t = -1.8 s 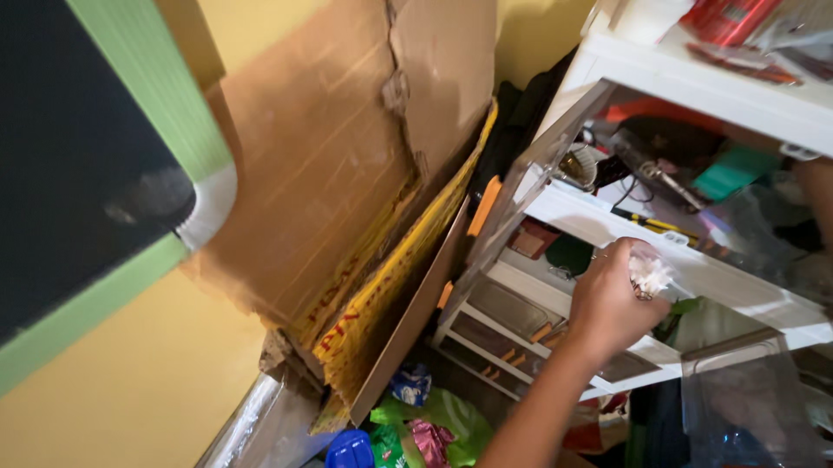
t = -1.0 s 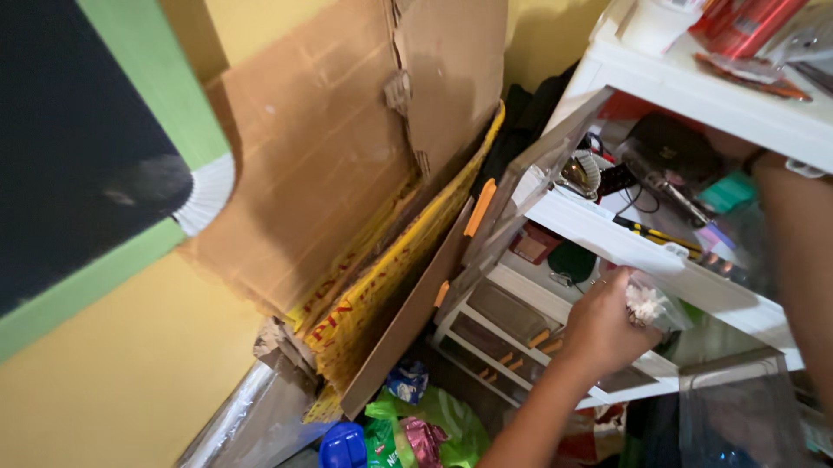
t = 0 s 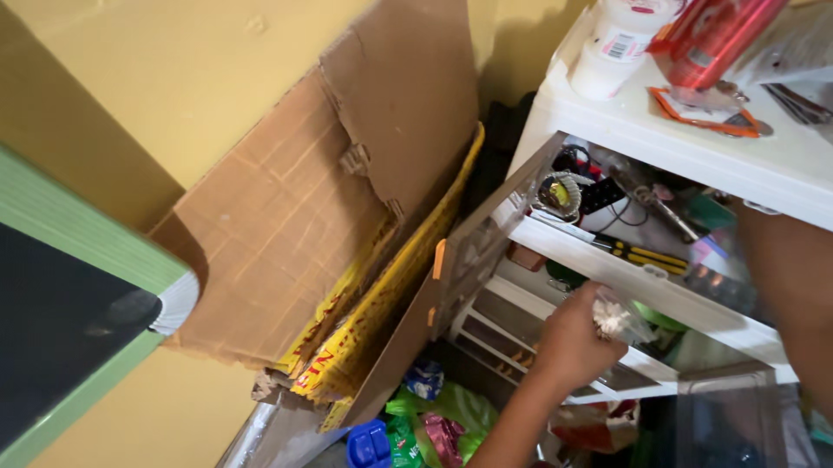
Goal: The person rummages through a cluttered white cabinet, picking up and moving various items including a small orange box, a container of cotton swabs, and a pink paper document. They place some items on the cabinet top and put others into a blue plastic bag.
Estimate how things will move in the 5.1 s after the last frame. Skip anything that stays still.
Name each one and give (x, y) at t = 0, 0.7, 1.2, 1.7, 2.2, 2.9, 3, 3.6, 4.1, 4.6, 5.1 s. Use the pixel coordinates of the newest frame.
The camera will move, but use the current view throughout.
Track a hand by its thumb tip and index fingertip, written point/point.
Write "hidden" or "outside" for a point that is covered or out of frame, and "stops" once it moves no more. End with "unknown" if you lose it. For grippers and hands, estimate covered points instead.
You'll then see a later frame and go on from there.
bundle of cotton swabs: (610, 317) (594, 329) (585, 340) (574, 327) (531, 315) (483, 341) (488, 343) (503, 346) (502, 349) (512, 356) (513, 360)
small clear plastic bag: (623, 321) (607, 332) (598, 343) (579, 329) (535, 321) (491, 346) (496, 349) (510, 351) (507, 355) (518, 365) (519, 368)
left hand: (625, 349)/(614, 298) (611, 360)/(603, 314) (597, 366)/(588, 319) (604, 346)/(568, 304) (542, 321)/(525, 299) (500, 344)/(487, 327) (502, 349)/(489, 332) (516, 347)/(505, 331) (516, 356)/(505, 339) (528, 367)/(517, 346) (529, 370)/(518, 348)
right hand: (731, 100)/(736, 84) (701, 112)/(705, 97) (701, 128)/(705, 115) (654, 255)/(657, 242) (573, 360)/(552, 355) (528, 268)/(557, 274) (537, 265)/(554, 272) (633, 311)/(636, 291) (625, 162)/(633, 151) (633, 154)/(640, 146) (595, 158)/(601, 151)

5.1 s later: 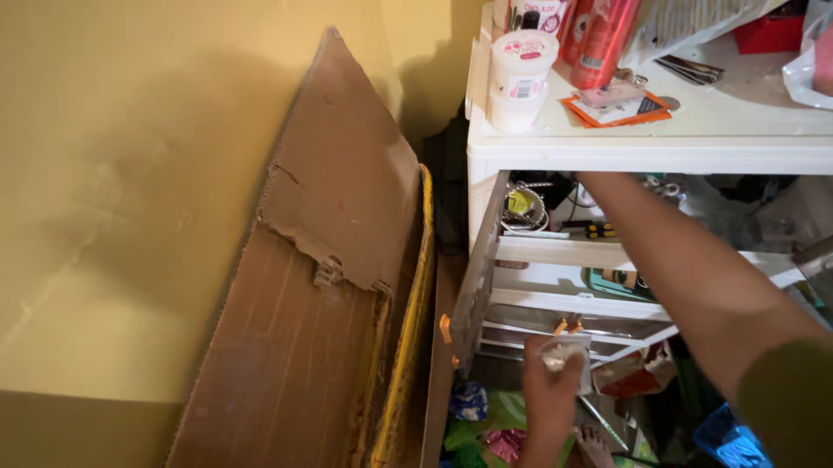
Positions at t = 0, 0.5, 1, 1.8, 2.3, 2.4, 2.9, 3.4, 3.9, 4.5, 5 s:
bundle of cotton swabs: (560, 355) (569, 342) (607, 373) (601, 326) (654, 309) (676, 311) (689, 294) (695, 280) (673, 283) (669, 299) (644, 271)
small clear plastic bag: (569, 360) (577, 345) (613, 376) (603, 322) (653, 311) (676, 315) (692, 290) (707, 278) (699, 290) (674, 299) (651, 273)
green and white carton box: hidden hidden (664, 176) (728, 321) (786, 303) outside outside outside outside stops
left hand: (580, 358)/(558, 340) (581, 344)/(560, 327) (605, 364)/(588, 351) (666, 354)/(593, 281) (742, 317)/(676, 259) (766, 331)/(702, 258) (774, 299)/(725, 218) (735, 296)/(713, 219) (703, 282)/(655, 214) (661, 299)/(636, 210) (650, 286)/(616, 244)
right hand: (539, 125)/(542, 117) (569, 206)/(574, 198) (645, 165)/(660, 136) (656, 306)/(713, 251) (753, 343)/(792, 255) (778, 361)/(816, 242) outside (738, 68)/outside (764, 304)/(783, 288) (693, 340)/(698, 288) (694, 311)/(698, 251)

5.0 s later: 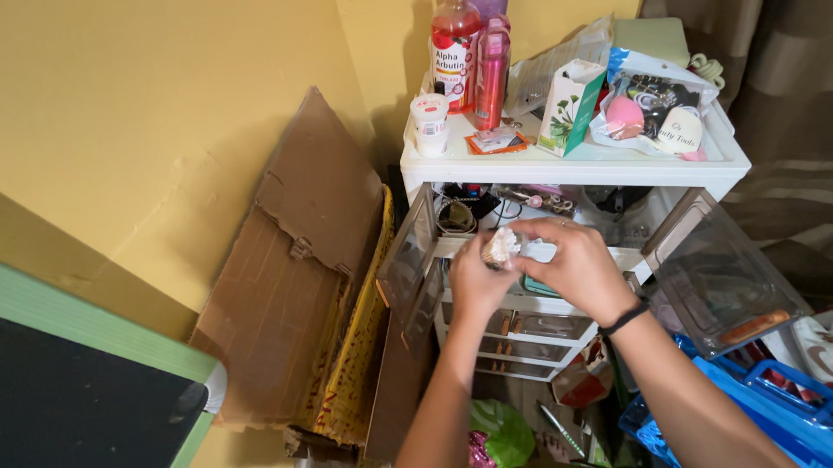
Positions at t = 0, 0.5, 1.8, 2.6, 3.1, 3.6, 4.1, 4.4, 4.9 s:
bundle of cotton swabs: (501, 247) (512, 243) (541, 238) (559, 241) (551, 240) (565, 241) (580, 242) (600, 238) (602, 240)
small clear plastic bag: (505, 248) (516, 248) (547, 253) (560, 250) (553, 249) (556, 246) (508, 232) (505, 225) (522, 203)
left hand: (519, 262)/(495, 234) (519, 261)/(499, 236) (537, 275)/(529, 222) (533, 227)/(532, 225) (526, 224)/(523, 223) (541, 260)/(534, 234) (490, 251)/(485, 240) (493, 252)/(484, 243) (521, 223)/(505, 202)
right hand: (514, 264)/(515, 228) (514, 262)/(517, 233) (532, 247)/(533, 221) (546, 234)/(550, 220) (551, 223)/(551, 218) (582, 218)/(574, 219) (602, 230)/(595, 233) (618, 226)/(613, 234) (613, 219)/(607, 231)

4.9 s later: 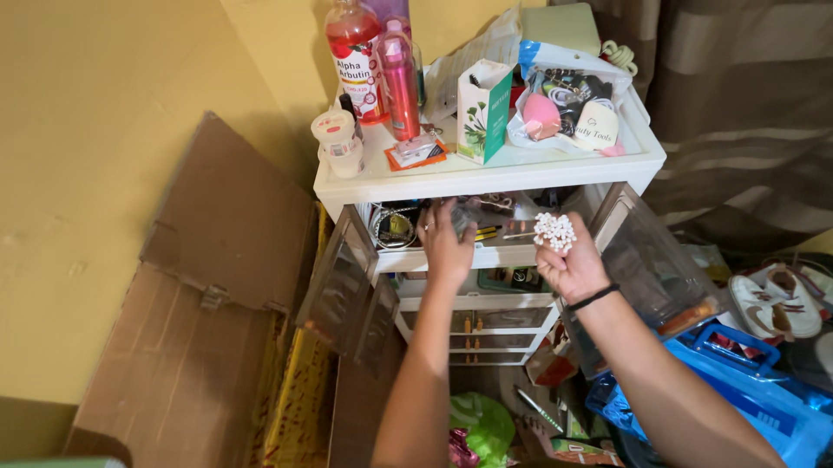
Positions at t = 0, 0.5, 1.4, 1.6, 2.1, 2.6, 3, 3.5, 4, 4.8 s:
bundle of cotton swabs: (554, 233) (509, 256) (492, 259) (481, 252) (427, 216) (391, 217) (406, 234) (407, 239) (431, 226) (476, 212)
small clear plastic bag: (463, 214) (441, 227) stops
green and white carton box: (483, 112) (483, 112) (483, 112) (483, 112) (483, 111) (457, 216) (458, 250) (460, 257) (448, 268) (489, 238)
left hand: (475, 224)/(456, 204) (481, 234)/(508, 266) (518, 290)/(479, 213) (507, 270)/(481, 202) (452, 199)/(446, 189) (425, 193)/(406, 188) (446, 218)/(426, 214) (442, 241)/(452, 232) (473, 253)/(462, 215) (501, 217)/(486, 200)
right hand: (563, 210)/(558, 224) (506, 226)/(502, 231) (478, 247)/(475, 232) (469, 232)/(470, 217) (466, 147)/(515, 80) (440, 247)/(465, 193) (439, 260)/(453, 218) (436, 265)/(458, 227) (432, 271)/(462, 202) (472, 254)/(498, 188)

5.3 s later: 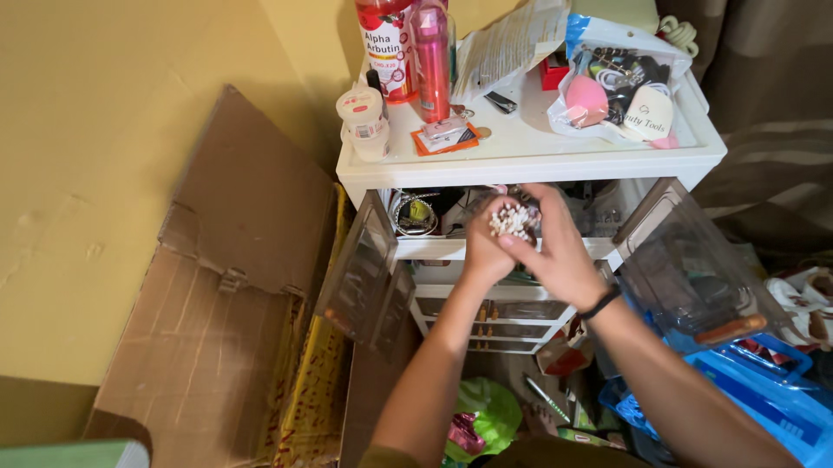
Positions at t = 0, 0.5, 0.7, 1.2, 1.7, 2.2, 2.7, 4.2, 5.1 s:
bundle of cotton swabs: (512, 221) hidden hidden hidden (513, 241) (515, 252) hidden hidden hidden
green and white carton box: (523, 241) (519, 262) (517, 271) (513, 292) (516, 278) (516, 293) (523, 279) (511, 270) (499, 272)
left hand: (529, 228)/(518, 211) (527, 225)/(521, 193) (533, 237)/(533, 212) (537, 277)/(498, 220) (547, 281)/(504, 211) (537, 294)/(517, 217) (537, 246)/(534, 228) (504, 220)/(504, 205) (514, 228)/(514, 220)
right hand: (504, 243)/(528, 183) (481, 247)/(470, 213) (493, 238)/(483, 221) (501, 252)/(491, 253) (571, 235)/(532, 187) (518, 324)/(500, 272) (502, 304)/(499, 253) (496, 286)/(510, 243) (481, 293)/(486, 252)

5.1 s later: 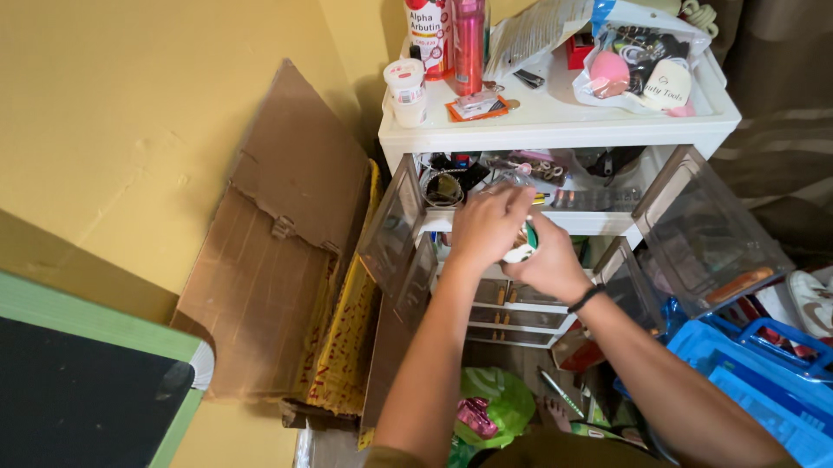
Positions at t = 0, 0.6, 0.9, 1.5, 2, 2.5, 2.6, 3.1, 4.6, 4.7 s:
bundle of cotton swabs: hidden (526, 224) (515, 206) (520, 207) (517, 208) (513, 195) (521, 195) hidden (504, 205) (507, 204)
green and white carton box: (523, 241) (527, 266) (522, 233) (529, 232) (530, 239) (529, 223) (528, 223) (522, 223) (508, 228) (509, 228)
left hand: (541, 195)/(541, 192) (535, 254)/(542, 189) (539, 227)/(523, 170) (520, 209)/(523, 178) (536, 216)/(517, 167) (510, 201)/(500, 170) (509, 201)/(511, 173) (538, 209)/(537, 163) (481, 208)/(495, 176) (492, 216)/(502, 184)
right hand: (504, 261)/(512, 224) (535, 287)/(499, 236) (500, 261)/(519, 206) (510, 258)/(528, 205) (507, 258)/(522, 202) (500, 241)/(525, 199) (500, 239)/(526, 199) (492, 251)/(517, 196) (484, 252)/(508, 195) (483, 251)/(508, 192)

